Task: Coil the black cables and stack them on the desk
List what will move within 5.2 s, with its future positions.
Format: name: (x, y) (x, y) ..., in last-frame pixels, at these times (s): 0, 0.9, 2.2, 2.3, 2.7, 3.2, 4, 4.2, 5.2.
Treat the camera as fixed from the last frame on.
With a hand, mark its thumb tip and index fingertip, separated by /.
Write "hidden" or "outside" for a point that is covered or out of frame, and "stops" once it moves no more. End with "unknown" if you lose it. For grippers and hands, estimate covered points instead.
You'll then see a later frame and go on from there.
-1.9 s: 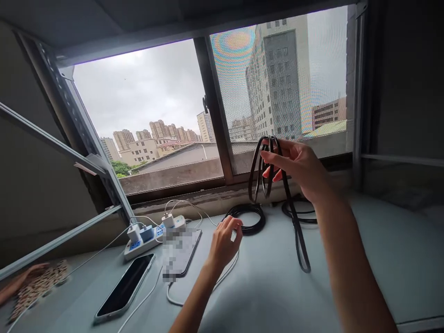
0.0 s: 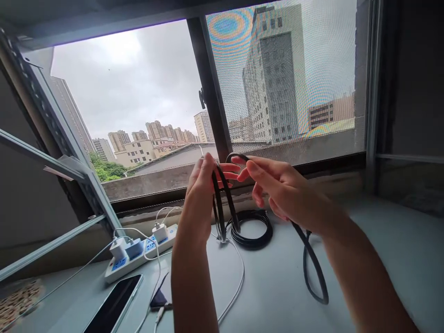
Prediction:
black cable: (236, 199) (276, 216) (297, 163) (292, 157) (262, 163) (257, 174) (245, 181) (242, 183) (254, 177)
left hand: (211, 150)/(220, 167) (249, 184)/(241, 191) (297, 192)/(314, 219) (283, 183)/(294, 190) (254, 175)/(255, 172) (242, 168)/(233, 168) (225, 172)/(235, 171) (227, 173)/(238, 169) (240, 159)/(237, 165)
right hand: (242, 164)/(228, 169) (256, 176)/(248, 153) (317, 135)/(317, 128) (321, 123)/(322, 109) (285, 138)/(282, 129) (269, 146)/(264, 135) (254, 164)/(260, 148) (250, 163)/(251, 153) (265, 155)/(263, 168)

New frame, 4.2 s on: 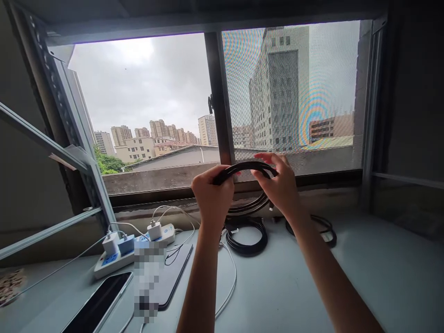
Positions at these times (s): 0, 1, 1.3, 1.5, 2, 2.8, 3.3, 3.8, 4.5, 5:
black cable: (244, 188) (258, 182) (248, 186) (242, 184) (236, 176) (225, 178) (243, 195) (242, 198) (250, 196) (244, 189)
left hand: (230, 177)/(241, 174) (245, 164)/(241, 170) (231, 168)/(218, 191) (223, 168)/(211, 192) (212, 165)/(205, 194) (199, 168)/(195, 188) (231, 174)/(220, 187) (240, 176)/(218, 196) (241, 174)/(230, 189) (231, 164)/(221, 189)
right hand: (253, 169)/(255, 159) (268, 163)/(265, 175) (258, 167)/(259, 168) (252, 168)/(255, 157) (248, 166)/(245, 170) (247, 183)/(246, 147) (246, 177)/(238, 145) (243, 174)/(236, 154) (250, 168)/(245, 162) (249, 175)/(251, 166)

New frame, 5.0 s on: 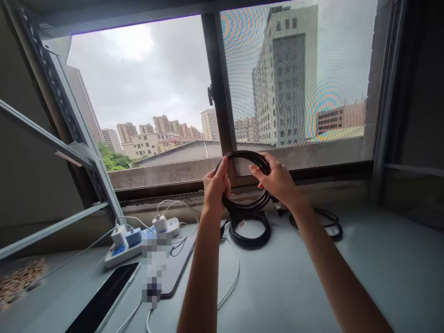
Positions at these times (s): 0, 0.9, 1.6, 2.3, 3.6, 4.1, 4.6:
black cable: (244, 182) (247, 208) (249, 221) (248, 229) stops
black cable: (317, 223) (317, 223) (317, 223) (317, 223) (317, 223) (314, 228) (297, 192)
left hand: (230, 157)/(221, 183) (235, 203)/(233, 208) (236, 213)/(232, 211) (237, 206)/(235, 203) (204, 167)/(215, 178) (210, 166)/(222, 182) (216, 163)/(227, 180)
right hand: (250, 168)/(252, 159) (254, 204)/(256, 204) (255, 215)/(258, 212) (252, 202)/(253, 199) (285, 210)/(287, 209) (280, 214)/(283, 214) (289, 161)/(291, 152)

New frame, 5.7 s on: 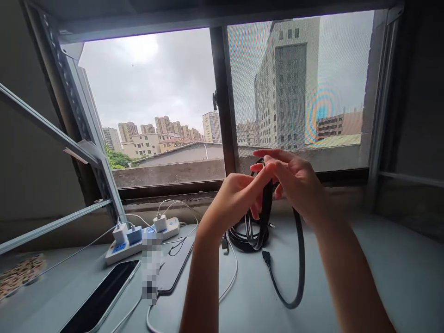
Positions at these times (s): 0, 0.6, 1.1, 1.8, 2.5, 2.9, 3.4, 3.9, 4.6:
black cable: (271, 213) (239, 184) (251, 189) (265, 191) (260, 195) (251, 187) (255, 189) (248, 195) (228, 181)
left hand: (275, 169)/(267, 208) (176, 152)/(175, 173) (197, 159)/(198, 162) (188, 152)/(195, 146) (226, 158)/(220, 152) (237, 153)/(234, 152) (238, 162)/(222, 141) (221, 151)/(223, 176) (197, 142)/(214, 152)
right hand: (262, 157)/(251, 155) (293, 145)/(283, 138) (307, 139)/(308, 132) (338, 140)/(354, 131) (270, 171)/(272, 161) (243, 182)/(242, 179) (258, 167)/(259, 169) (246, 176)/(251, 153) (228, 200)/(221, 193)

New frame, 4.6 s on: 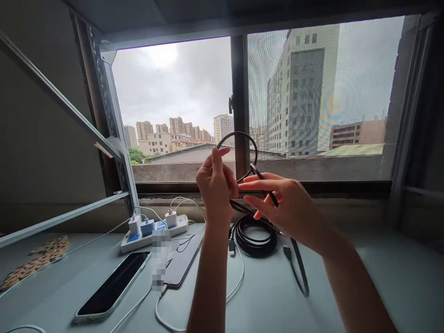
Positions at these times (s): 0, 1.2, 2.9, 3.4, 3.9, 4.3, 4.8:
black cable: (250, 180) (272, 213) (353, 210) (328, 211) (321, 237) (306, 224) (311, 207)
left hand: (219, 142)/(233, 152) (168, 153)/(177, 163) (289, 236)/(278, 232) (291, 182)/(282, 159) (286, 185)/(286, 169) (267, 171)/(262, 164) (277, 165)/(265, 166)
right hand: (244, 199)/(237, 192) (389, 146)/(382, 127) (411, 138)/(404, 123) (341, 161)/(341, 147) (293, 183)/(286, 170) (287, 204)/(278, 166) (308, 166)/(302, 146)

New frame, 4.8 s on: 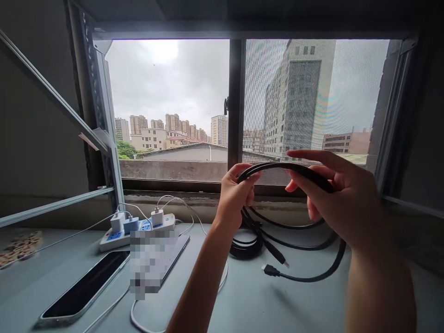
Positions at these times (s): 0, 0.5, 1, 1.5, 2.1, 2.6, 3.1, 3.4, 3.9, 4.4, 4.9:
black cable: (291, 213) (293, 206) (298, 204) (309, 202) (295, 188) (288, 180) (303, 192) (309, 188) (305, 181) (290, 184) (281, 188)
left hand: (263, 170)/(253, 170) (266, 181)/(269, 195) (261, 179)/(258, 176) (281, 192)/(281, 192) (288, 197)/(296, 234) (269, 194)/(271, 215) (296, 207)/(305, 263) (274, 243)/(300, 271) (264, 200)/(279, 207) (250, 165)/(263, 167) (258, 169)/(254, 174)
right hand: (290, 173)/(286, 153) (295, 163)/(294, 145) (293, 174)/(301, 150) (316, 165)/(316, 146) (301, 159)/(304, 151) (295, 161)/(301, 147) (313, 160)/(312, 148) (330, 155)/(333, 139) (350, 152)/(359, 135) (315, 161)/(315, 149) (297, 162)/(298, 149)

